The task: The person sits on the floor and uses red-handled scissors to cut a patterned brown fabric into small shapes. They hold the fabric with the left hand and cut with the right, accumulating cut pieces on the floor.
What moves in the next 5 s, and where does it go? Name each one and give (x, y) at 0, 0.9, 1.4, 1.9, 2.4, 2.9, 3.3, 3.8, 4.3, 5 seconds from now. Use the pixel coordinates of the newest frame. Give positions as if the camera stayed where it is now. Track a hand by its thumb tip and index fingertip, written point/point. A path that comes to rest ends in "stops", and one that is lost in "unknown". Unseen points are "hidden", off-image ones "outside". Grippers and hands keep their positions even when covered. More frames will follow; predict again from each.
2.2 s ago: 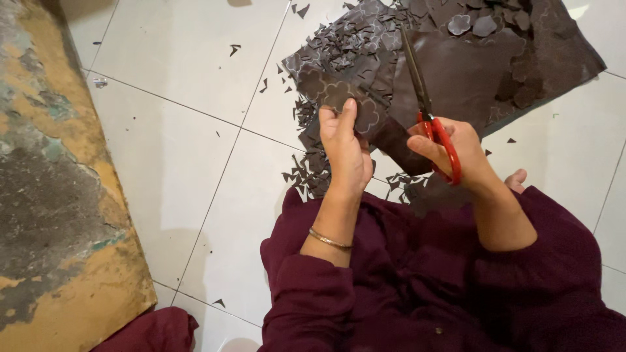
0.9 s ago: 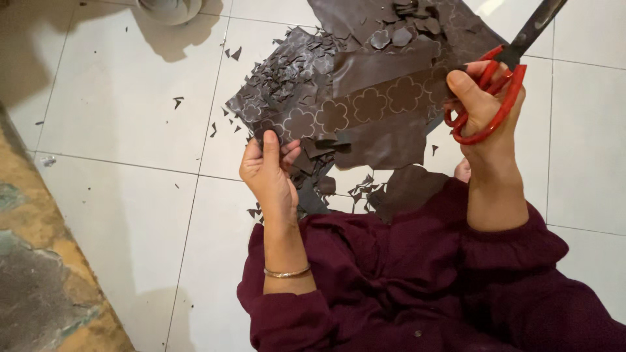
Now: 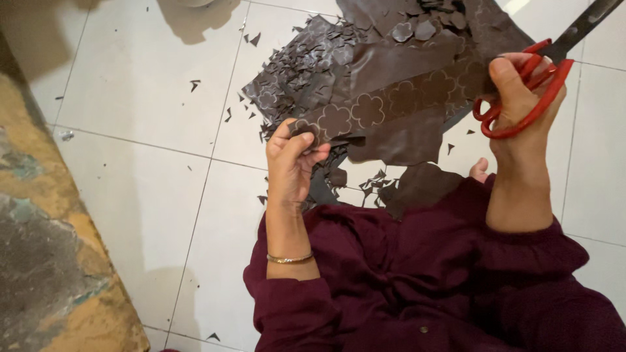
red-handled scissors: (555, 53) (368, 151) (368, 150) (367, 148) (364, 146) (365, 146) (368, 144) stops
brown flower-patterned fabric strip: (391, 102) (299, 104) (324, 106) (334, 108) (332, 109) stops
left hand: (308, 134)/(307, 129) (297, 118)/(283, 103) (320, 120)/(314, 103) (339, 118)/(326, 104) (339, 118)/(324, 103) (340, 118)/(324, 102) (339, 118)/(324, 99) (340, 119)/(325, 99) (338, 119)/(323, 98) (335, 122)/(319, 96)
right hand: (501, 66)/(499, 70) (372, 171)/(361, 166) (374, 169)/(357, 170) (375, 160)/(356, 167) (380, 157)/(354, 167) (384, 153)/(356, 169) (388, 153)/(368, 168) (388, 152)/(374, 168) (390, 152)/(376, 167) (387, 149)/(383, 171)

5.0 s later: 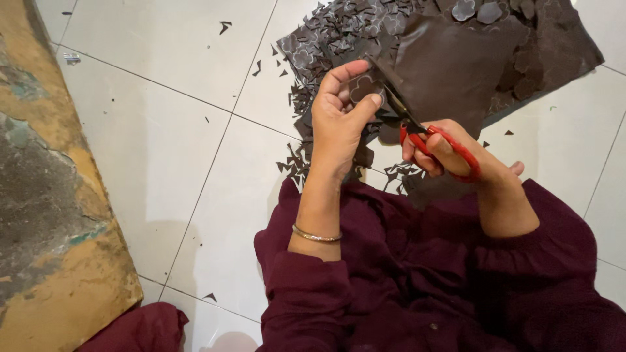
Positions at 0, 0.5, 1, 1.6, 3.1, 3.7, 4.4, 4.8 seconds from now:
red-handled scissors: (413, 125) (416, 130) (419, 133) (410, 132) (399, 142) (470, 90) (520, 74) (424, 103)
brown flower-patterned fabric strip: (372, 84) (371, 89) (370, 89) (380, 100) (375, 93) (370, 89) (422, 91) (352, 70)
left hand: (377, 96)/(363, 65) (371, 103)/(349, 53) (367, 108)/(349, 47) (377, 117)/(364, 47) (364, 86)/(346, 64) (347, 86)/(338, 61) (400, 102)/(408, 88) (343, 83)/(349, 74)
right hand: (432, 136)/(413, 158) (441, 137)/(419, 167) (450, 138)/(422, 174) (426, 130)/(422, 153) (404, 159)/(398, 166) (466, 109)/(449, 128) (451, 95)/(459, 94) (413, 121)/(404, 130)

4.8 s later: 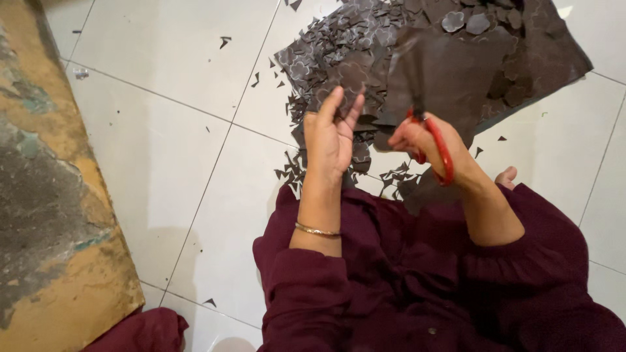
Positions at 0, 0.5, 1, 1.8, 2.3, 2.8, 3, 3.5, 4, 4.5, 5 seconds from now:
red-handled scissors: (418, 110) (396, 140) (396, 135) (397, 134) (398, 135) (398, 135) (399, 136) (399, 140) (395, 142) (393, 140) (409, 128)
brown flower-patterned fabric strip: (346, 80) (347, 77) (362, 87) (365, 91) (364, 93) (368, 93) (368, 92) (369, 93) (367, 91) (370, 95) (355, 96)
left hand: (338, 92)/(344, 84) (340, 92)/(337, 70) (374, 101)/(343, 55) (375, 103)/(338, 56) (375, 103)/(333, 53) (373, 104)/(333, 53) (373, 103)/(332, 53) (366, 105)/(329, 49) (360, 106)/(326, 58) (361, 105)/(321, 60) (355, 110)/(334, 80)
right hand: (407, 128)/(399, 137) (397, 157)/(385, 157) (400, 145)/(380, 156) (413, 147)/(383, 158) (422, 150)/(395, 166) (421, 149)/(404, 171) (419, 148)/(406, 173) (418, 144)/(404, 176) (412, 140)/(396, 179) (413, 138)/(398, 180) (433, 124)/(401, 170)

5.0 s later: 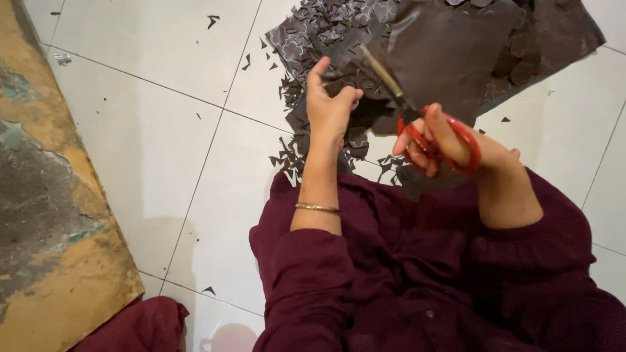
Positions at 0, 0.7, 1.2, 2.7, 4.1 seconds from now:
red-handled scissors: (408, 110) (436, 88) (421, 82) (378, 131) (387, 130)
brown flower-patterned fabric strip: (352, 78) (343, 96) (354, 89) (324, 53) (344, 92)
left hand: (353, 92)/(330, 61) (314, 103)/(311, 82) (340, 96)/(337, 85) (322, 81)/(313, 48) (352, 96)/(323, 46)
right hand: (433, 106)/(400, 155) (467, 84)/(413, 127) (421, 91)/(402, 116) (380, 147)/(368, 152) (391, 142)/(397, 158)

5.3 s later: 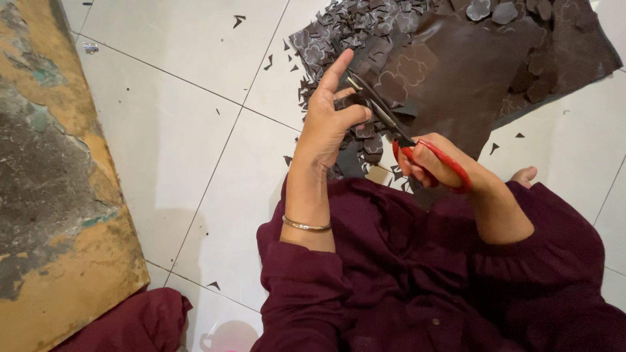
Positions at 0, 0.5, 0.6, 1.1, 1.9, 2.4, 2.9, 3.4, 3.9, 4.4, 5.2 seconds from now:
red-handled scissors: (403, 140) (403, 143) (409, 132) (465, 98) (432, 99) (405, 112) (463, 81) (478, 74) (402, 119) (396, 126) (403, 126)
brown flower-patterned fabric strip: (393, 81) (386, 91) (379, 111) (385, 122) (379, 107) (364, 102) (395, 89) (404, 95) (352, 59) (380, 71) (388, 73)
left hand: (366, 114)/(351, 53) (365, 114)/(351, 57) (364, 111)/(346, 60) (359, 118)/(359, 102) (382, 119)/(364, 104) (385, 110)/(372, 107) (381, 102)/(374, 93) (376, 103)/(372, 95) (344, 86)/(333, 81) (372, 93)/(362, 82) (379, 95)/(369, 82)
right hand: (415, 147)/(412, 174) (409, 149)/(408, 175) (414, 148)/(409, 168) (473, 98)/(450, 136) (414, 106)/(410, 122) (394, 129)/(396, 128) (435, 93)/(441, 99) (448, 87)/(448, 92) (399, 129)/(388, 136) (397, 145)/(382, 144) (409, 139)/(398, 153)

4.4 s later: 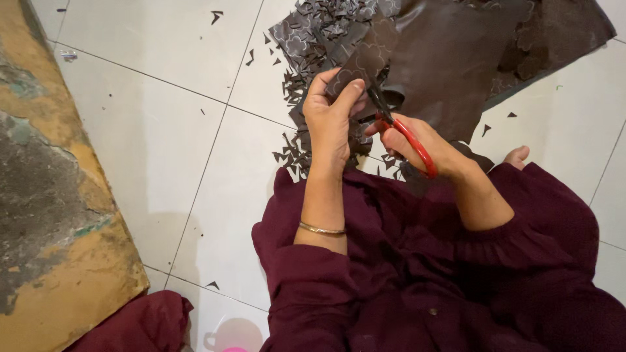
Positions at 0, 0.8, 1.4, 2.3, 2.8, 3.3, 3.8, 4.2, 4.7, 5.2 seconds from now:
red-handled scissors: (384, 114) (391, 114) (395, 113) (398, 111) (399, 114) (399, 113) (401, 116) (398, 119) stops
brown flower-patterned fabric strip: (364, 59) (372, 60) (372, 61) (371, 60) (365, 65) (365, 66) (356, 78) (352, 85) stops
left hand: (357, 82)/(346, 72) (364, 84)/(354, 71) (364, 84)/(355, 69) (357, 79)/(355, 79) (355, 80)/(352, 83) (357, 79)/(352, 84) (356, 81)/(351, 85) (356, 82)/(353, 86) (361, 86)/(359, 93) (359, 86)/(355, 89)
right hand: (387, 134)/(373, 134) (397, 127)/(389, 142) (405, 127)/(397, 144) (416, 132)/(395, 145) (415, 133)/(401, 147) (418, 131)/(415, 149) (422, 129)/(415, 150) (426, 129)/(406, 155) stops

